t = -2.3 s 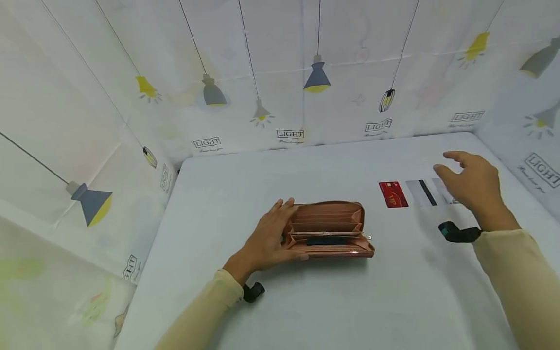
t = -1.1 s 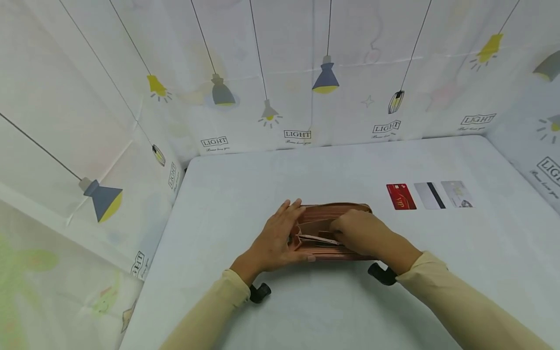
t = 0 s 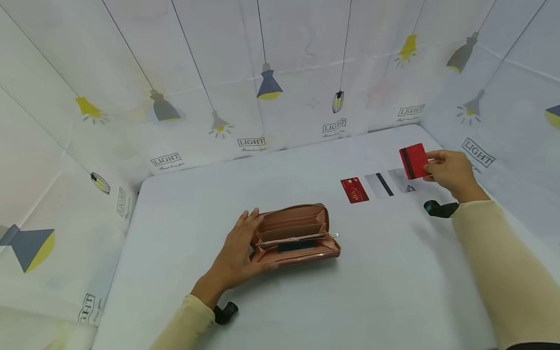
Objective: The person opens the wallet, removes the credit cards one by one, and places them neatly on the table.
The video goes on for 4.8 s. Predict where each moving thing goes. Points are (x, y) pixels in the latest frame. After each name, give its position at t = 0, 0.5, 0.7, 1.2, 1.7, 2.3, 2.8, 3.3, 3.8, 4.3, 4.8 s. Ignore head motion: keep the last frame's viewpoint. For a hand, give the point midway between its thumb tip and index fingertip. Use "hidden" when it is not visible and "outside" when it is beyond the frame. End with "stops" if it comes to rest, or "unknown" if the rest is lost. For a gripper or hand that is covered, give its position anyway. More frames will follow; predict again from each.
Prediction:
red card with black stripe: (415, 161) (431, 170) (430, 171) (426, 174) (420, 175) stops
blue card: (296, 246) (296, 246) (296, 246) (296, 246) (296, 246) (296, 246) (296, 246) (281, 245) (289, 235) (298, 223) (364, 195)
right hand: (426, 161) (446, 169) (444, 172) (446, 170) (424, 142) (317, 191) (287, 245) (296, 245) (297, 239) (309, 218) (374, 188)

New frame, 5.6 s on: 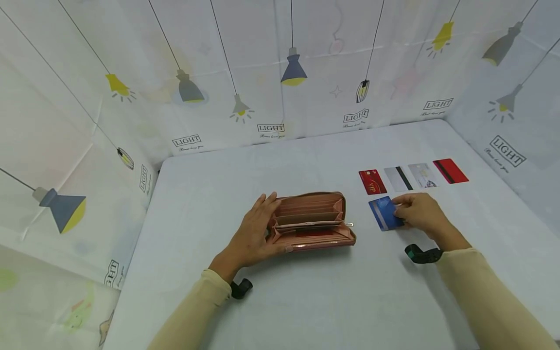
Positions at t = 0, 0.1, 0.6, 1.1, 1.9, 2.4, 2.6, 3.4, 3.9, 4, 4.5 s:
white card with red circles: hidden hidden hidden hidden hidden hidden hidden (410, 183) (423, 205) stops
right hand: (397, 207) (397, 207) (389, 194) (347, 204) (317, 236) (320, 229) (322, 227) (417, 176) (432, 199) (431, 201) (434, 204)

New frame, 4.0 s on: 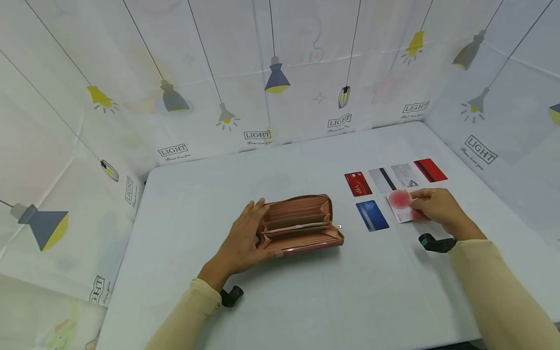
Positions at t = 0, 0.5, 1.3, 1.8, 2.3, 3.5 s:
right hand: (413, 200) (416, 202) (399, 166) (346, 181) (314, 215) unknown

